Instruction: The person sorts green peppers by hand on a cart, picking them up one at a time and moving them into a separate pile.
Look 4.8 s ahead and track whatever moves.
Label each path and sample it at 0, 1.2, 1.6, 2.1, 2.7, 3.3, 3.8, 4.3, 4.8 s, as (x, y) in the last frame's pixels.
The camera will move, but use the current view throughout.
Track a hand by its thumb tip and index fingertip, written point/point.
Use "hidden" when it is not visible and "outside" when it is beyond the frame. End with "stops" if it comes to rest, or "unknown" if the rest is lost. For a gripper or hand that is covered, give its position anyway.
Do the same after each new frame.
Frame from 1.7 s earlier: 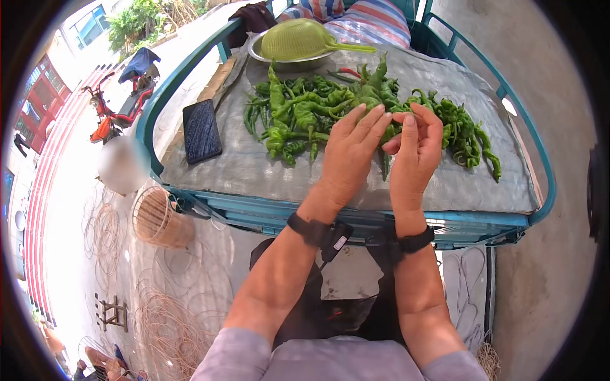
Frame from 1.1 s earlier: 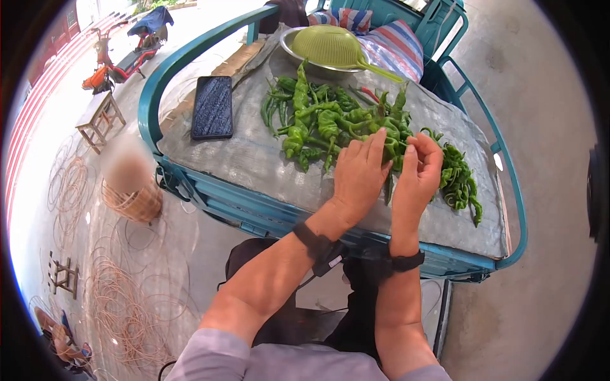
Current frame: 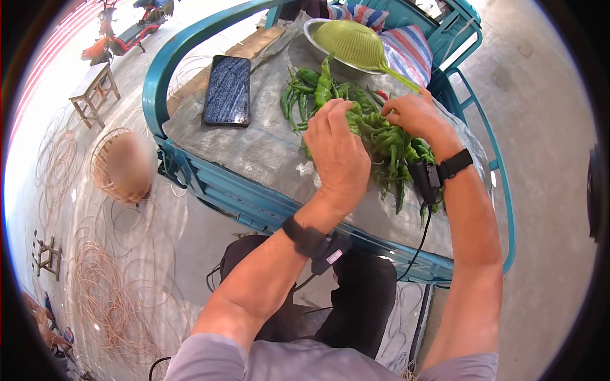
long twisted green pepper: (323, 90) (323, 90) (326, 96) (323, 75) (333, 101) (319, 91) (320, 97) stops
crinkled green pepper: (386, 122) (419, 92) (389, 71) (373, 100) (373, 100) hidden hidden hidden hidden
large curled green pepper: (354, 116) (372, 98) (361, 118) (361, 118) (361, 118) (361, 118) (361, 118) (364, 109) (337, 109)
left hand: (347, 132)/(348, 104) (357, 137)/(375, 112) (325, 125)/(313, 101) (313, 128)/(321, 97) (332, 134)/(312, 108) (306, 118)/(301, 92) (355, 150)/(349, 129) (364, 136)/(364, 111) (335, 113)/(322, 87)
right hand: (391, 118)/(390, 118) (445, 96)/(446, 94) (413, 87)/(412, 83) (382, 125)/(383, 115) (391, 105)/(392, 91) (351, 138)/(347, 122) (400, 182)/(399, 173) (403, 202)/(403, 195) (420, 209)/(421, 202)

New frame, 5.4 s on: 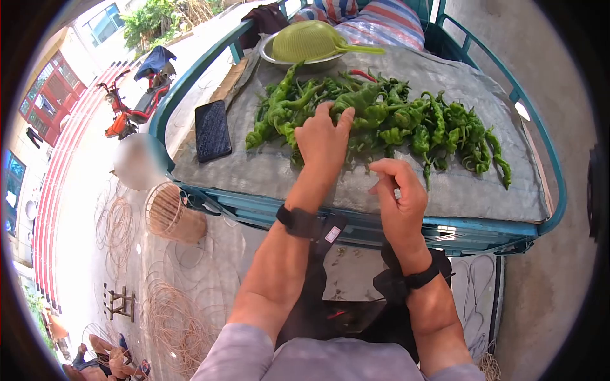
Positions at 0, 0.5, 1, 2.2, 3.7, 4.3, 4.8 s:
thick wrinkled green pepper: (353, 101) (294, 87) (288, 115) stops
left hand: (349, 110)/(323, 105) (307, 104)/(279, 97) (366, 130)/(365, 113) (332, 105)/(329, 101) (369, 147)/(375, 124) (327, 128)/(325, 112) (356, 130)/(357, 114)

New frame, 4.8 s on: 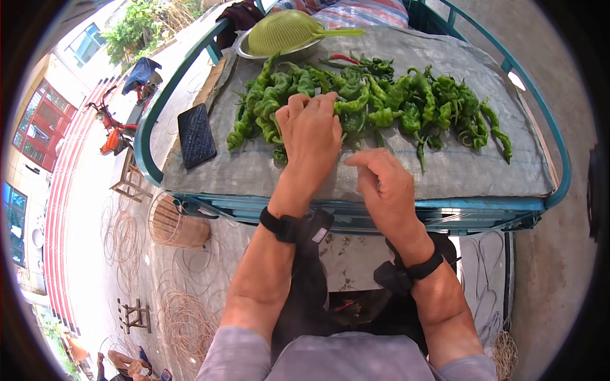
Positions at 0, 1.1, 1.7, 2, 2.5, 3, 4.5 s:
left hand: (337, 116)/(336, 99) (304, 87)/(291, 78) (338, 143)/(326, 129) (335, 123)/(319, 120) (340, 117)/(323, 115) (345, 124)/(329, 117) (334, 122)/(330, 115)
right hand: (362, 170)/(352, 163) (356, 135)/(355, 124) (383, 111)/(387, 108) (383, 112)/(385, 111) (350, 125)/(352, 121) (372, 91)/(364, 80) (388, 125)/(370, 111)

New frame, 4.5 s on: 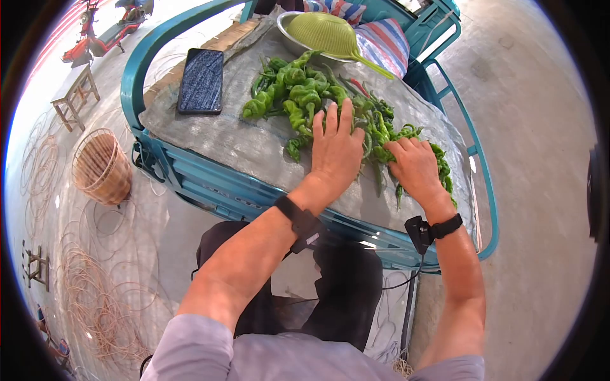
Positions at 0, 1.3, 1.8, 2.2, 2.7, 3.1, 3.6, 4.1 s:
bent light green pepper: (383, 148) (383, 128) (409, 119) (376, 117) (377, 123) (377, 123) hidden hidden
broad tapered green pepper: hidden hidden hidden hidden (404, 139) (404, 139) (417, 143) (407, 148)
left hand: (356, 142)/(354, 134) (360, 154)/(374, 128) (363, 149)/(376, 127) (362, 154)/(381, 130) (360, 156)/(374, 137) stops
right hand: (393, 164)/(388, 148) (380, 140)/(386, 129) (426, 119)/(423, 117) (390, 128)/(382, 126) (400, 142)/(412, 139) (393, 141)/(403, 132) (420, 143)/(426, 138) (404, 162)/(414, 150)

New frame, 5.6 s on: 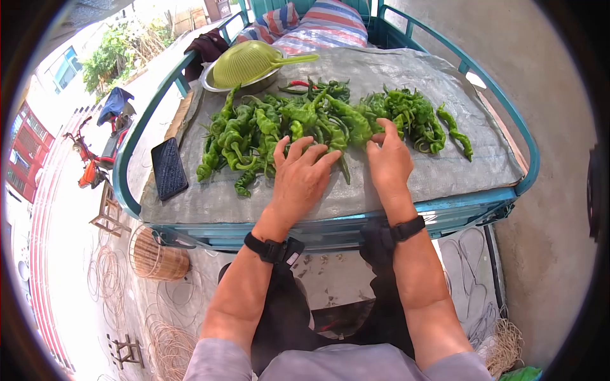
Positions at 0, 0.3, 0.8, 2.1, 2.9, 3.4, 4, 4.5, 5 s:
broad tapered green pepper: (355, 122) (330, 126) hidden hidden hidden hidden hidden hidden hidden
hooked green pepper: hidden hidden hidden hidden (391, 102) (403, 84) (336, 134) (336, 134) hidden
curved green pepper: hidden hidden hidden hidden hidden hidden (385, 125) (373, 99) (328, 123)
left hand: (323, 170)/(337, 154) (326, 171)/(333, 134) (322, 171)/(339, 138) (325, 170)/(333, 138) stops
right hand: (371, 144)/(380, 122) (345, 152)/(345, 133) (362, 150)/(372, 132) (366, 115)/(361, 108) (398, 99)/(410, 94) (412, 82)/(415, 86) (391, 133)/(404, 118) (408, 108)/(417, 99) (359, 99)/(357, 106)

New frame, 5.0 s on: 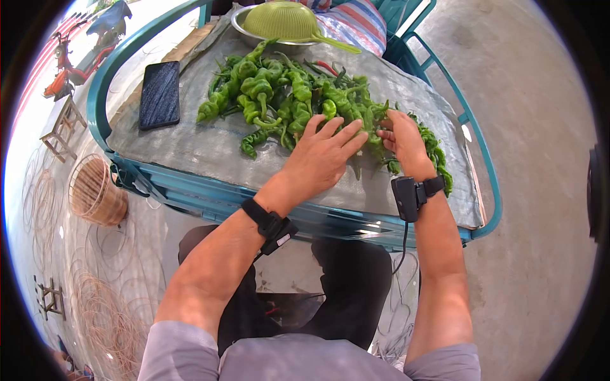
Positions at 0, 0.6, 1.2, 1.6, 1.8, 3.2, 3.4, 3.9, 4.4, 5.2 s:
short wrinkled green pepper: hidden (397, 123) (404, 114) (363, 107) (363, 107) (363, 107) (363, 107) hidden hidden hidden
stubby dark green pepper: hidden hidden hidden hidden hidden (431, 140) (441, 117) (397, 124) hidden hidden
right hand: (391, 110)/(384, 114) (395, 132)/(405, 130) (415, 115)/(414, 118) (413, 104)/(409, 104) (400, 150)/(402, 134) (444, 134)/(446, 133) (453, 128)/(453, 130) (416, 129)/(413, 131) (422, 132)/(425, 129) (406, 163)/(415, 156)

